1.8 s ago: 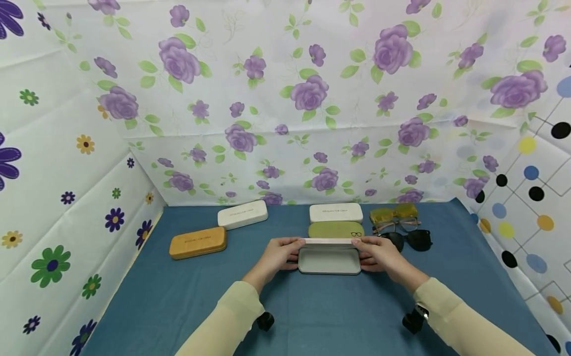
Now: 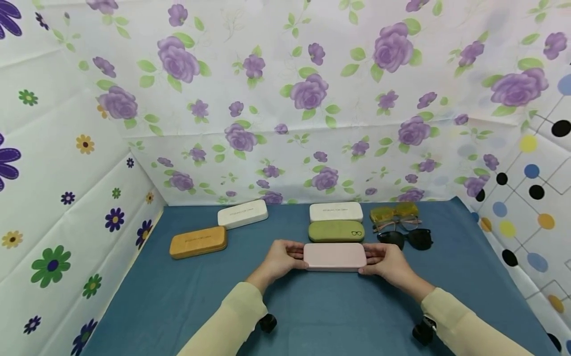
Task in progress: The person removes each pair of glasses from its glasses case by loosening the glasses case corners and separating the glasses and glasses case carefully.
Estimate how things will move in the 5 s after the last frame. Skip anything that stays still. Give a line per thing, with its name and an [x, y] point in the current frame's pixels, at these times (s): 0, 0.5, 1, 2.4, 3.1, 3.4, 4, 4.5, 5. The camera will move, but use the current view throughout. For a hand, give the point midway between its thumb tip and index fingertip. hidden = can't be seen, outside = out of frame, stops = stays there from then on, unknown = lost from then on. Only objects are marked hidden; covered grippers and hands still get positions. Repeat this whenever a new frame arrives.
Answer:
pink glasses case: [335, 257] [345, 252] stops
white glasses case: [243, 215] [243, 215] [243, 215] [243, 215] [243, 214] [243, 214] [250, 212] [261, 208] [279, 209]
left hand: [303, 253] [312, 250] [312, 251] [228, 214] [225, 222] [227, 224] [232, 217] [242, 208] [256, 208]
right hand: [355, 255] [362, 252] [362, 252] [278, 214] [260, 215] [257, 216] [268, 211] [277, 208] [295, 207]

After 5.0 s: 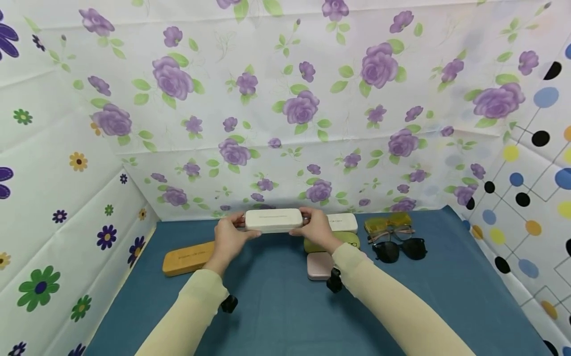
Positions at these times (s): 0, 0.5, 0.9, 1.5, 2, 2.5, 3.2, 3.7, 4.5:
white glasses case: [274, 221] [294, 228] [306, 239] [319, 276] [320, 290] stops
left hand: [251, 220] [270, 227] [282, 239] [293, 275] [292, 288] [293, 289] [294, 286] [294, 287] [292, 282]
right hand: [290, 218] [311, 225] [325, 236] [338, 272] [339, 288] stops

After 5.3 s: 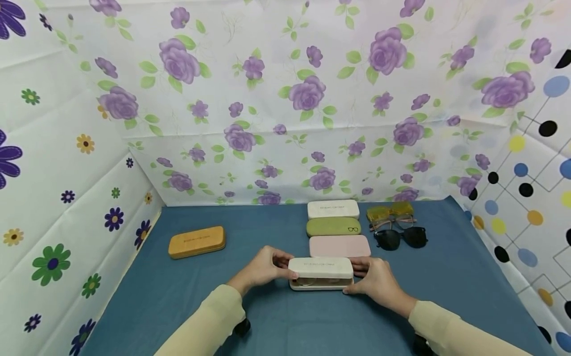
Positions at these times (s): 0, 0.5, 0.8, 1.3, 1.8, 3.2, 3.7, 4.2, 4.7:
left hand: [294, 265] [292, 259] [291, 257] [291, 258] [290, 273] [290, 278] stops
right hand: [339, 272] [340, 275] [341, 275] [341, 276] [342, 274] [327, 277] [324, 277] [323, 279] [312, 280]

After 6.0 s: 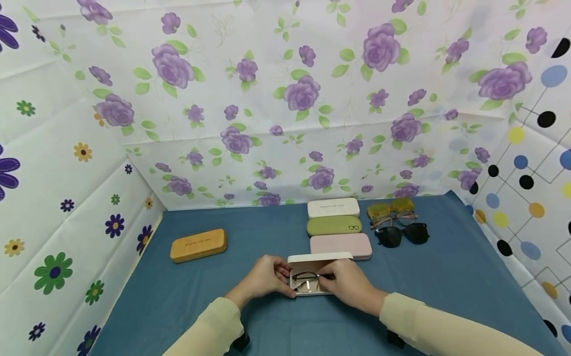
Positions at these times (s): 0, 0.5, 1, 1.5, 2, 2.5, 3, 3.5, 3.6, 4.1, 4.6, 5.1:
clear-lens glasses with dark frame: [319, 280] [325, 284] [338, 264] [381, 225] [402, 243] [403, 251] stops
right hand: [313, 274] [319, 276] [333, 258] [375, 223] [398, 239] [400, 245] [399, 246] [398, 245] [398, 246] [399, 246] [398, 242] [376, 231]

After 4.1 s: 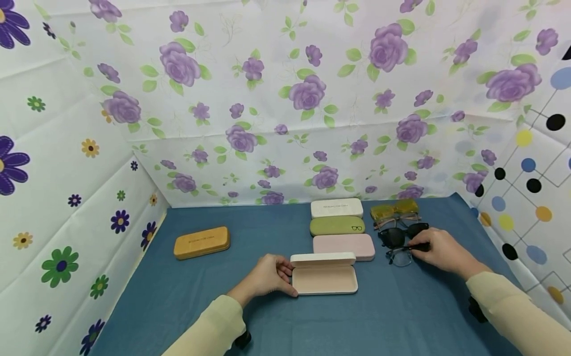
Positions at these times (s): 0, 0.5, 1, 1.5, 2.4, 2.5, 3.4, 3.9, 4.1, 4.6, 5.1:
right hand: [402, 248] [402, 244] [380, 232] [356, 248] [346, 254] [346, 254] [344, 254] [342, 254] [342, 255] [343, 258] [343, 262]

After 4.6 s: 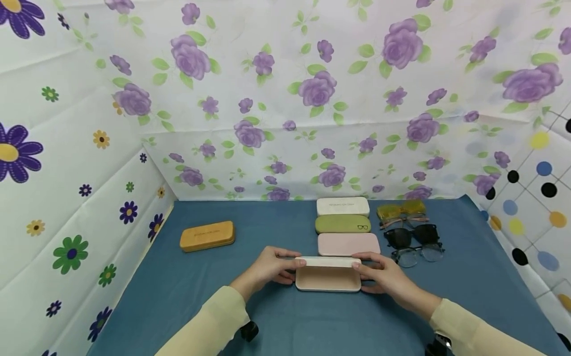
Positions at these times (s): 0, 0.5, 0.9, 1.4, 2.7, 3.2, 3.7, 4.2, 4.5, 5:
white glasses case: [328, 274] [327, 274] [328, 274] [328, 274] [323, 263] [310, 232] [292, 208] [282, 201] stops
left hand: [299, 256] [298, 261] [298, 268] [297, 269] [294, 258] [282, 231] [267, 208] [259, 201] stops
right hand: [348, 257] [348, 261] [349, 268] [349, 271] [344, 261] [331, 230] [311, 206] [301, 200] [298, 201] [297, 203]

